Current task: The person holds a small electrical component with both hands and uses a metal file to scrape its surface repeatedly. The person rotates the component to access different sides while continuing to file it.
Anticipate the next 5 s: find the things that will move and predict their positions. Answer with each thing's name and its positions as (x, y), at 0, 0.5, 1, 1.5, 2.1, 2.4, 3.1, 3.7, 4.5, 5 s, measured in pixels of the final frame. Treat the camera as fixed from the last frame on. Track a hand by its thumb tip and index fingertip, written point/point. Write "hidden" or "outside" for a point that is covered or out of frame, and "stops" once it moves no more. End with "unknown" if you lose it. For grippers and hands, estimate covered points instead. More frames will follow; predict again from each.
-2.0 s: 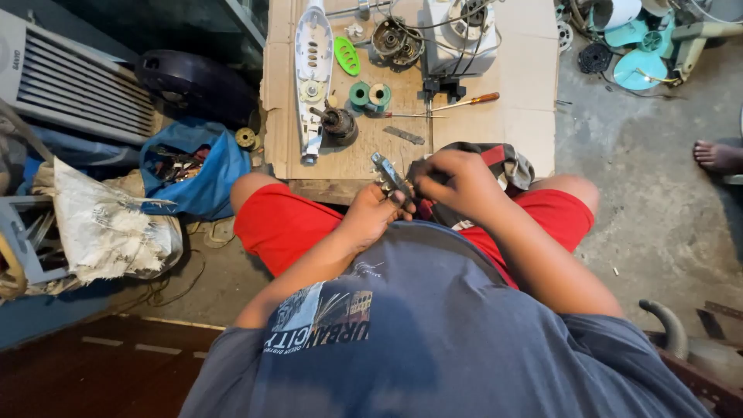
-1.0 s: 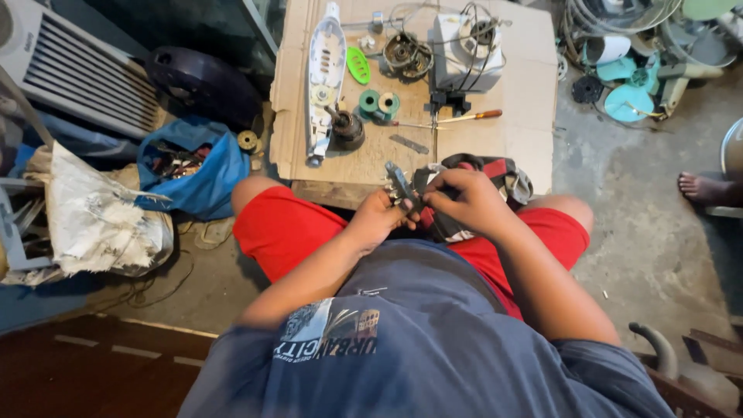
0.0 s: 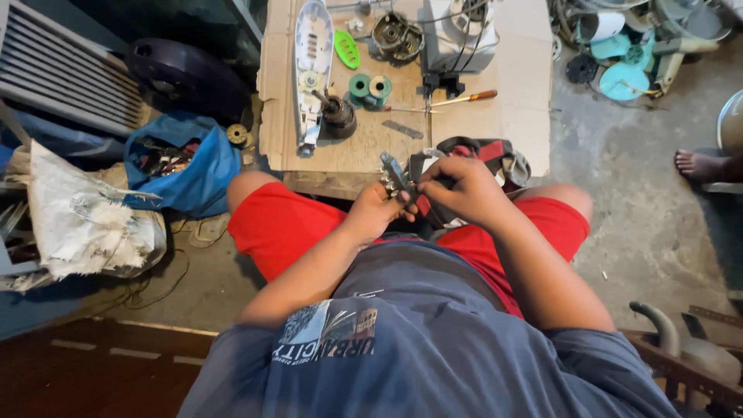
small grey push-button switch assembly: (397, 178) (390, 182) (382, 166) (385, 161) stops
small thin metal file: (417, 183) (408, 188) (406, 178) (401, 163) (397, 153) (401, 154) (401, 157) stops
left hand: (413, 187)/(409, 204) (403, 196)/(404, 199) (388, 175)/(391, 175) (391, 171)/(394, 172) (391, 162)/(392, 164) (393, 169)/(394, 168) stops
right hand: (426, 191)/(428, 184) (419, 194)/(421, 187) (416, 180)/(415, 175) (409, 166)/(408, 161) (405, 157)/(406, 152) (406, 155)/(408, 151) (408, 159)/(409, 155) (406, 164)/(405, 158) stops

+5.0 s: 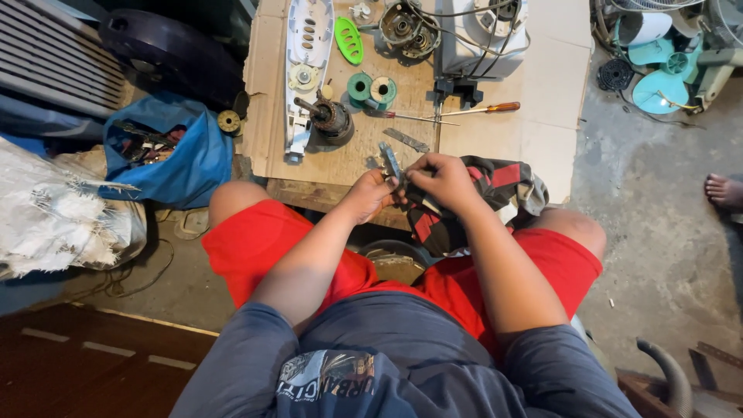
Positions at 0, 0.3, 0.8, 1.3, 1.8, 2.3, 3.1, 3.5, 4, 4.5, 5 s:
small thin metal file: (406, 174) (408, 170) (428, 163) (417, 167) (407, 171) (402, 172) (405, 172) (406, 173) stops
right hand: (414, 178)/(414, 173) (414, 174)/(415, 168) (427, 164)/(432, 161) (421, 168)/(427, 161) (413, 173)/(415, 167) (410, 175)/(412, 169) (412, 174)/(413, 168) (410, 174)/(409, 168) (416, 183)/(412, 176) (412, 181)/(413, 176) (410, 181)/(409, 177)

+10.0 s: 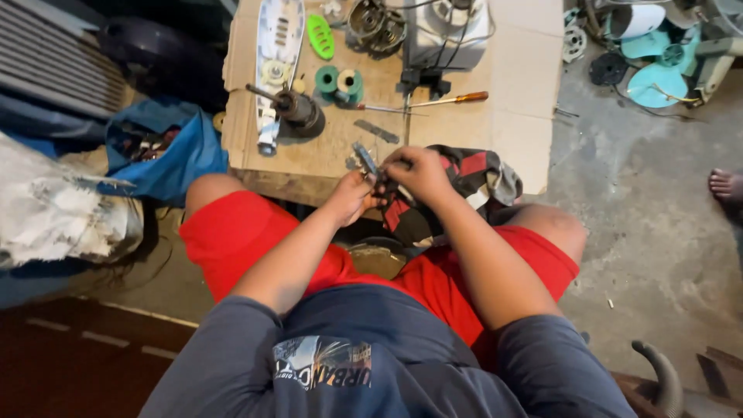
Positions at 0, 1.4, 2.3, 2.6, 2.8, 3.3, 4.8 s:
small thin metal file: (384, 168) (382, 167) (380, 153) (376, 162) (378, 158) (378, 155) (374, 166)
right hand: (388, 172)/(389, 164) (385, 170)/(386, 162) (385, 156)/(388, 150) (379, 165)/(381, 158) (383, 161)/(385, 154) (383, 157)/(385, 150) (379, 166)/(379, 160)

